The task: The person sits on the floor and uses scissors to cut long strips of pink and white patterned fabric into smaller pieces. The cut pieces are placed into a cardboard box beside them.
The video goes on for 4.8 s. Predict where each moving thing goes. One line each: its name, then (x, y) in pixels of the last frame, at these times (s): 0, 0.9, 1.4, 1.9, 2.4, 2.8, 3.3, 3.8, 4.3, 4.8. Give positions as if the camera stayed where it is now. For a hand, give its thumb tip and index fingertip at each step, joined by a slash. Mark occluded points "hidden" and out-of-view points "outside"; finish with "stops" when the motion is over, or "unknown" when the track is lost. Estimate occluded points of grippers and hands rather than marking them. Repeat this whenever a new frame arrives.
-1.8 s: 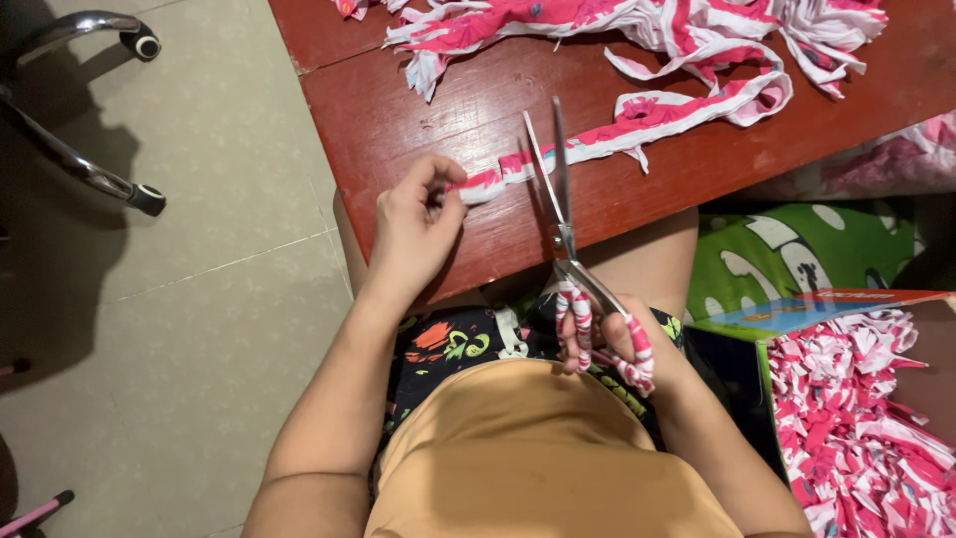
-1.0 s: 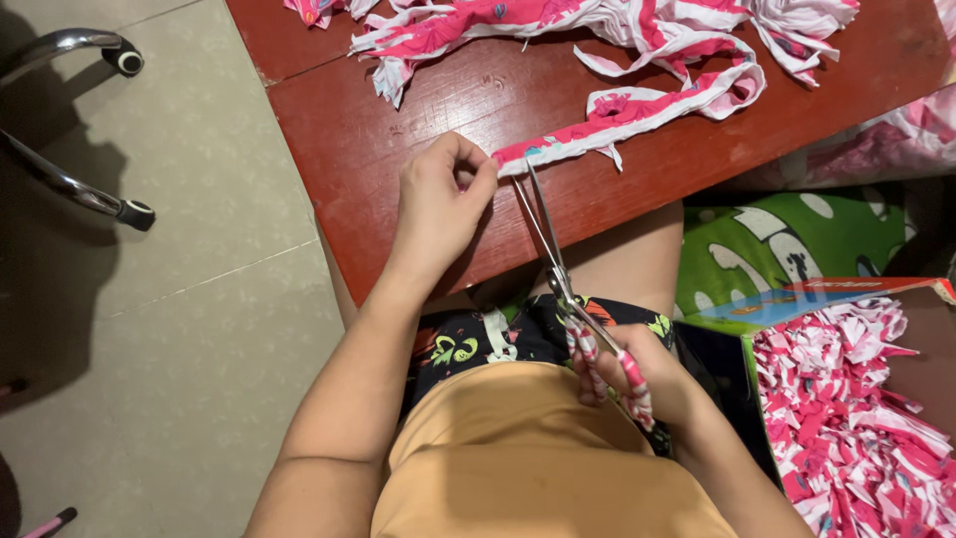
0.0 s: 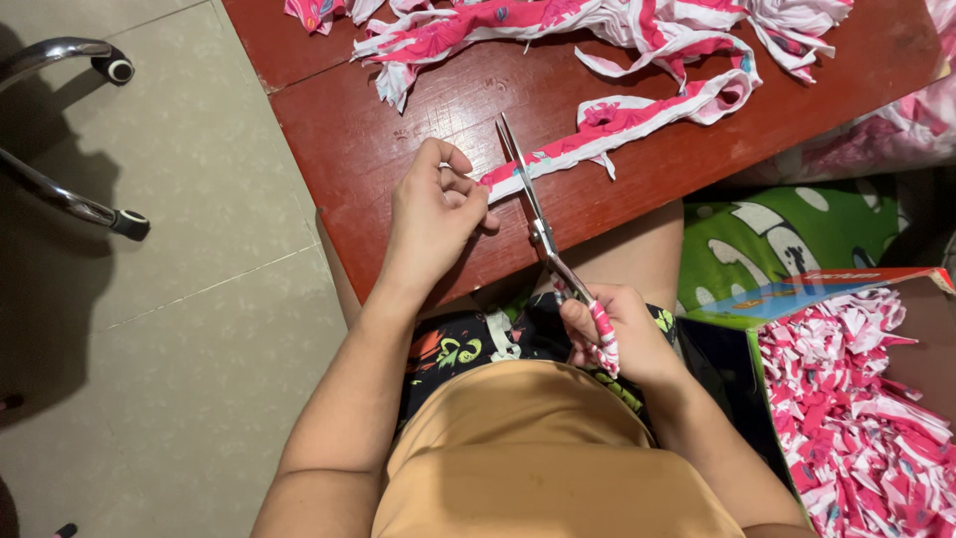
metal scissors with fabric-wrapped handles: (542, 235) (600, 278) (572, 257) (564, 226) (562, 224) (612, 243) (653, 241) (621, 264) (692, 216) (628, 278)
long pink and white fabric strip: (636, 121) (633, 123) (634, 121) (633, 125) (632, 125) (658, 119) (671, 124) (677, 129) (659, 128) (656, 144)
left hand: (479, 188)/(464, 172) (512, 170)/(504, 160) (506, 166)/(495, 149) (505, 176)/(494, 150) (498, 175)/(489, 150) (525, 167)/(505, 159) (564, 149)/(553, 149) (572, 115)/(561, 107) (536, 143)/(529, 135) (542, 135)/(532, 126)
right hand: (567, 303)/(563, 324) (653, 361)/(604, 363) (608, 324)/(586, 342) (594, 287)/(585, 316) (586, 292)/(584, 312) (668, 323)/(603, 325) (721, 316)/(645, 326) (662, 329)/(641, 338) (751, 264)/(671, 295) (668, 337)/(639, 354)

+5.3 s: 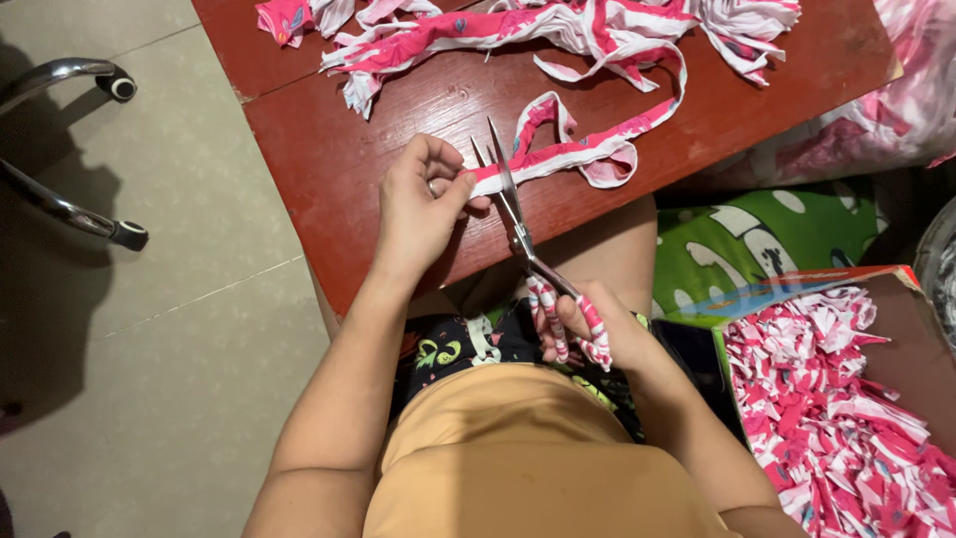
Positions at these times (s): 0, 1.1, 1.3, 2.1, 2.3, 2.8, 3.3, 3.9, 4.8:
metal scissors with fabric-wrapped handles: (521, 242) (543, 244) (570, 262) (549, 269) (544, 233) (540, 225) (547, 232) (605, 267) (563, 251)
long pink and white fabric strip: (583, 149) (592, 148) (592, 148) (595, 145) (590, 147) (587, 147) (586, 144) (605, 143) (585, 146)
small pink and white fabric piece: hidden hidden hidden hidden hidden hidden (454, 175) (420, 183) (420, 183)
left hand: (467, 174)/(456, 164) (456, 178)/(446, 169) (496, 174)/(480, 161) (500, 169)/(485, 146) (497, 173)/(482, 148) (493, 172)/(478, 149) (444, 173)/(434, 154) (546, 162)/(534, 141) (510, 191)/(498, 160)
right hand: (569, 303)/(542, 326) (587, 319)/(547, 324) (632, 341)/(566, 337) (584, 326)/(556, 342) (593, 306)/(544, 306) (580, 298)/(552, 310) (593, 312)/(553, 315) (665, 356)/(605, 351) (619, 323)/(575, 323)

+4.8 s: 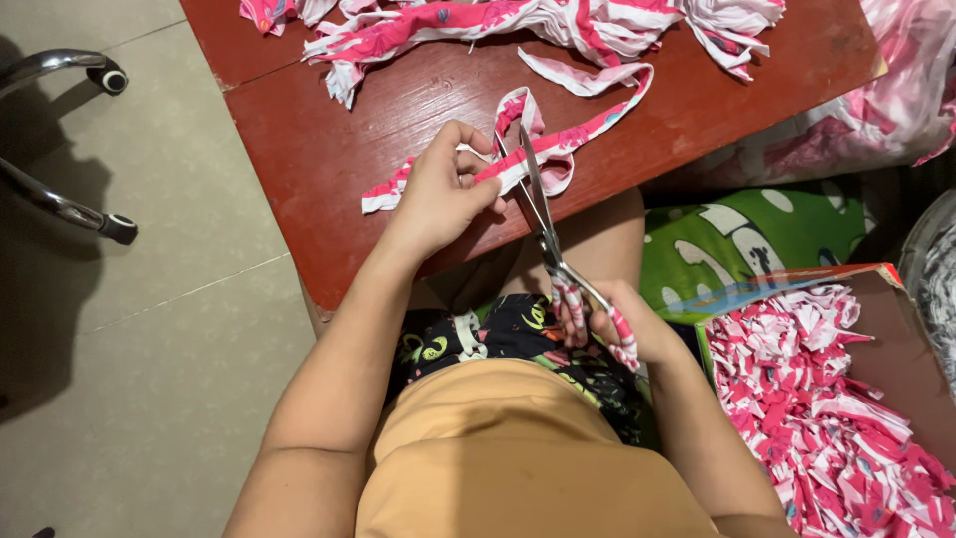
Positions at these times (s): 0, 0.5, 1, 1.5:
metal scissors with fabric-wrapped handles: (550, 245) (537, 227) (534, 222) (557, 240)
small pink and white fabric piece: hidden hidden (485, 174) (468, 158)
left hand: (496, 184)/(484, 153) (490, 182)/(463, 159) (486, 179)/(459, 156) (480, 167)/(461, 152)
right hand: (603, 319)/(562, 318) (588, 302)/(555, 298) (564, 302)/(557, 295) (617, 323)/(556, 309)

